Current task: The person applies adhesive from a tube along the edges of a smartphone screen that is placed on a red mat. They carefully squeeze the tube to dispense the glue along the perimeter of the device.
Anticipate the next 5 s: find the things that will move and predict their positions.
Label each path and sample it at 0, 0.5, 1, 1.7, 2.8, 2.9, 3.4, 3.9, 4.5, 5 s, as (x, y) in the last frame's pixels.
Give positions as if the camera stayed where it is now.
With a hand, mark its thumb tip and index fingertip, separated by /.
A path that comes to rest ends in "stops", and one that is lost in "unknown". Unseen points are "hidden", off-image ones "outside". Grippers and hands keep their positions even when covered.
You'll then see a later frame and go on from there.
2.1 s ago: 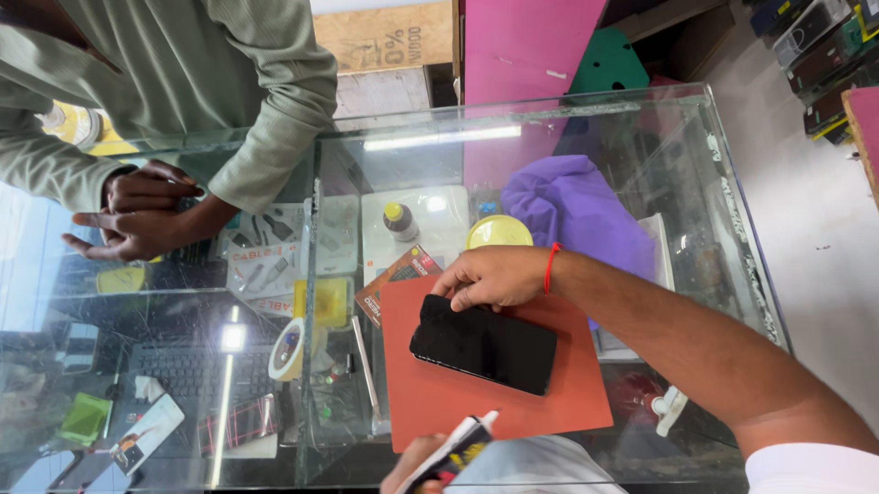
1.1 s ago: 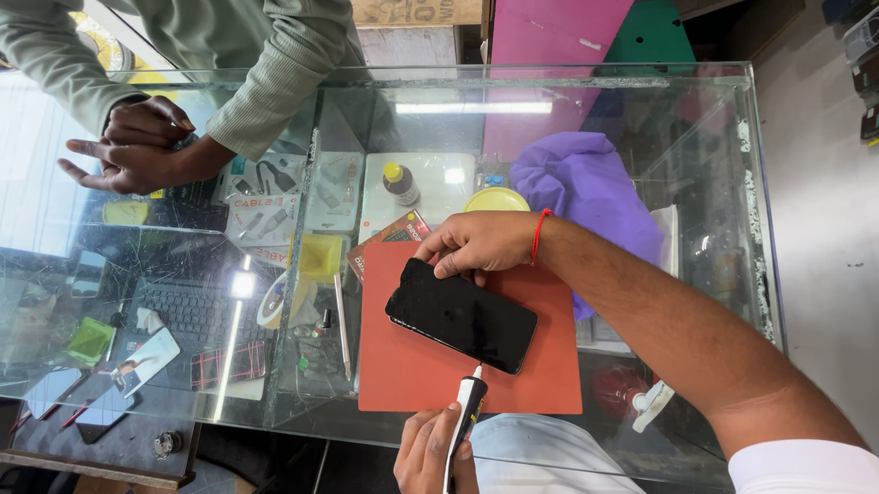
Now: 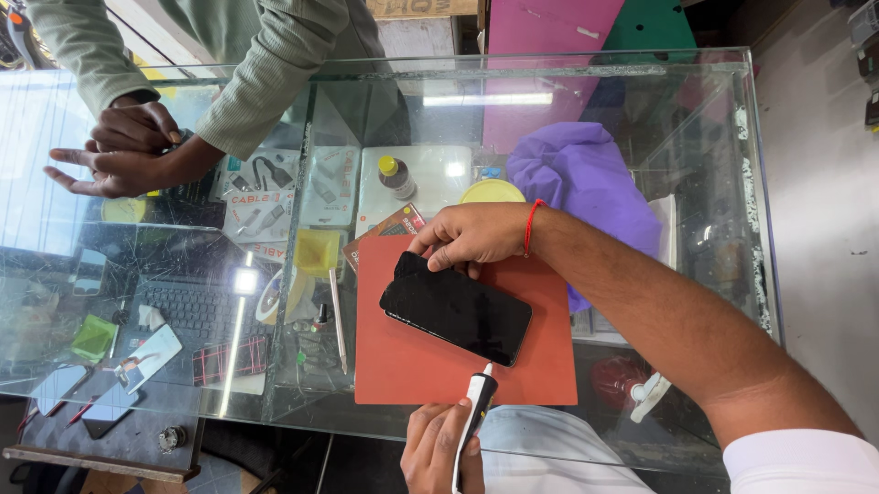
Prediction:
black and white glue tube: (472, 423) (468, 421) (473, 423) (485, 425) (494, 419) (494, 419) (497, 415) (500, 415) (520, 416) (540, 392)
left hand: (474, 426)/(463, 397) (469, 423)/(458, 395) (476, 424)/(465, 398) (489, 427)/(478, 399) (495, 422)/(485, 393) (494, 421)/(486, 392) (497, 416)/(488, 389) (500, 416)/(491, 386) (526, 416)/(518, 383) (517, 398)/(542, 354)

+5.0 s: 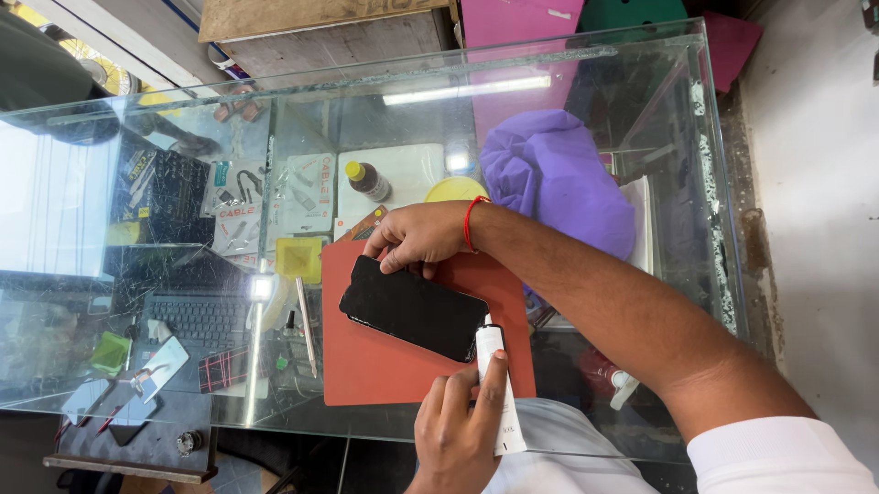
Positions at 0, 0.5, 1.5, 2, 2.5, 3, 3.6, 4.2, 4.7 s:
black and white glue tube: (499, 386) (499, 384) (493, 397) (493, 396) (491, 404) (489, 407) stops
left hand: (479, 393)/(497, 349) (485, 393)/(494, 349) (498, 404)/(487, 361) (493, 403)/(487, 360) (486, 412)/(485, 369) (489, 415)/(482, 371) stops

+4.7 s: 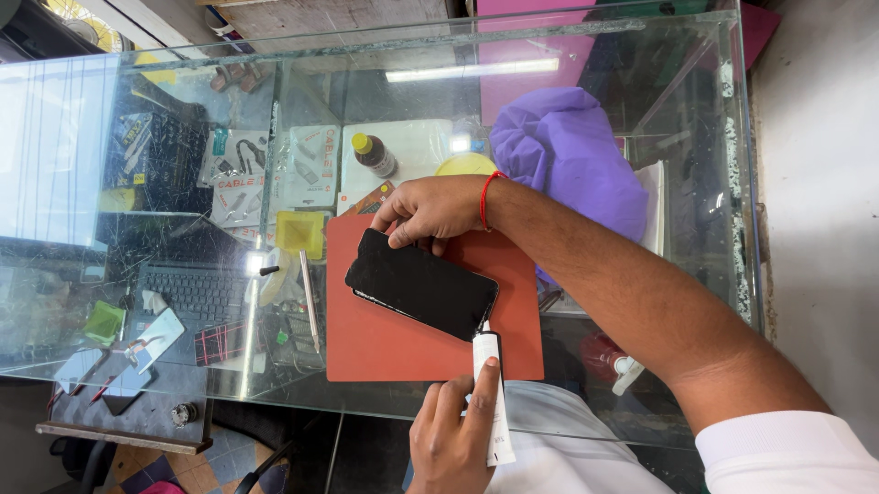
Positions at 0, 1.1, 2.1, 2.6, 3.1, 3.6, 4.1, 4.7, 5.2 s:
black smartphone: (422, 285) (421, 285) (431, 266) (424, 262) (429, 269) (442, 250) (434, 267) stops
black and white glue tube: (492, 394) (482, 416) (353, 305) (358, 259) (340, 220) (420, 339) (492, 350) (483, 366) (457, 376)
left hand: (487, 402)/(489, 356) (479, 421)/(480, 374) (342, 318)/(345, 287) (355, 274)/(372, 267) (324, 227)/(342, 196) (393, 341)/(436, 310) (466, 353)/(504, 320) (463, 375)/(496, 335) (436, 384)/(472, 344)
right hand: (392, 245)/(374, 239) (390, 242)/(376, 235) (407, 211)/(404, 216) (410, 209)/(404, 209) (445, 219)/(439, 181) (456, 210)/(441, 170) (462, 221)/(422, 176) (462, 228)/(424, 194) (466, 238)/(441, 211)

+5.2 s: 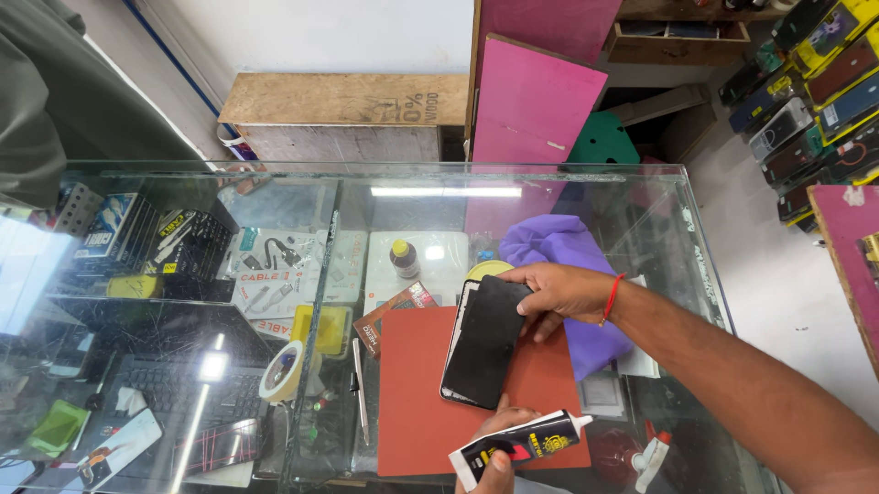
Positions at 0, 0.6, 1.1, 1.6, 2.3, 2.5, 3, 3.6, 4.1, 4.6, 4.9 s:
black smartphone: (485, 342) (474, 351) (474, 358) (470, 353) (465, 358) (467, 355) (470, 353) (472, 341) stops
black and white glue tube: (518, 446) (466, 473) (396, 456) (365, 420) (388, 467) (458, 458) (458, 459) (376, 471) (382, 462) (364, 453) (375, 458)
left hand: (502, 453)/(524, 415) (442, 471)/(475, 439) (367, 462)/(398, 428) (338, 424)/(374, 385) (360, 466)/(393, 430) (427, 457)/(462, 426) (434, 465)/(463, 430) (352, 492)/(367, 441) (355, 481)/(372, 432) (338, 473)/(357, 421) (367, 476)/(377, 429)
right hand: (521, 311)/(489, 290) (513, 331)/(490, 299) (514, 346)/(496, 309) (517, 340)/(503, 305) (516, 349)/(490, 293) (519, 350)/(487, 290) (527, 344)/(482, 286) (531, 332)/(480, 282) (530, 330)/(483, 280) (535, 343)/(494, 286) (541, 344)/(497, 287)

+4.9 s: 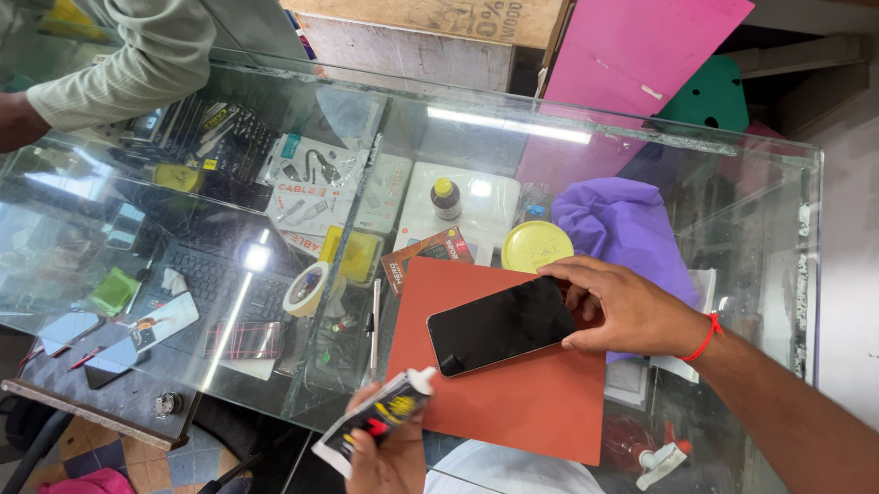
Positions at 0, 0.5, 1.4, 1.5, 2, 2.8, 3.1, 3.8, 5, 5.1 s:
black and white glue tube: (374, 417) (537, 431) (547, 413) (547, 412) (547, 402) (545, 407) (545, 409) (536, 410) (523, 415) (523, 416)
left hand: (362, 434)/(382, 387) (536, 443)/(544, 396) (541, 427)/(554, 376) (541, 423)/(553, 375) (540, 405)/(550, 364) (534, 411)/(547, 371) (537, 412)/(547, 373) (524, 418)/(541, 374) (510, 429)/(526, 381) (509, 430)/(525, 381)

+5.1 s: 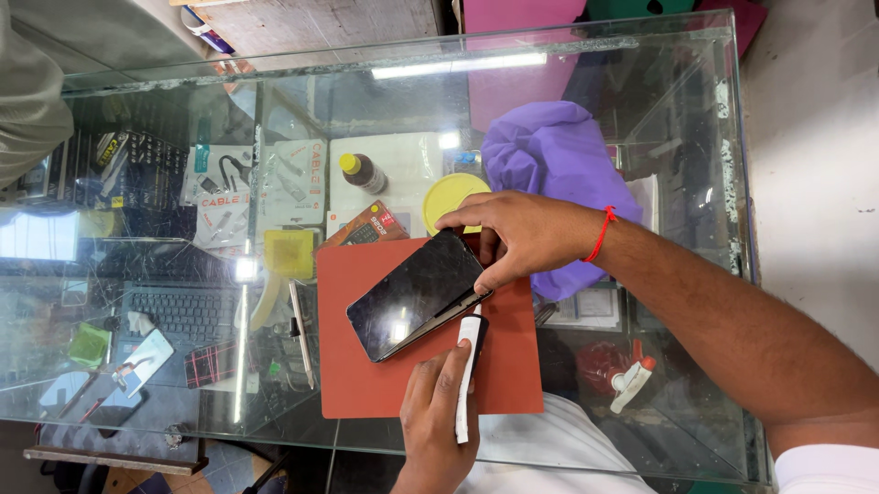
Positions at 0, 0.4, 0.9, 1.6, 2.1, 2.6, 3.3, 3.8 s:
black and white glue tube: (467, 375) (463, 378) (456, 381) (451, 382) (444, 385) (438, 389) (430, 393) (423, 400)
left hand: (460, 390)/(459, 341) (456, 391)/(454, 343) (451, 396)/(446, 348) (449, 396)/(442, 348) (442, 399)/(433, 353) (438, 400)/(428, 357) (430, 407)/(418, 364) (425, 410)/(410, 369)

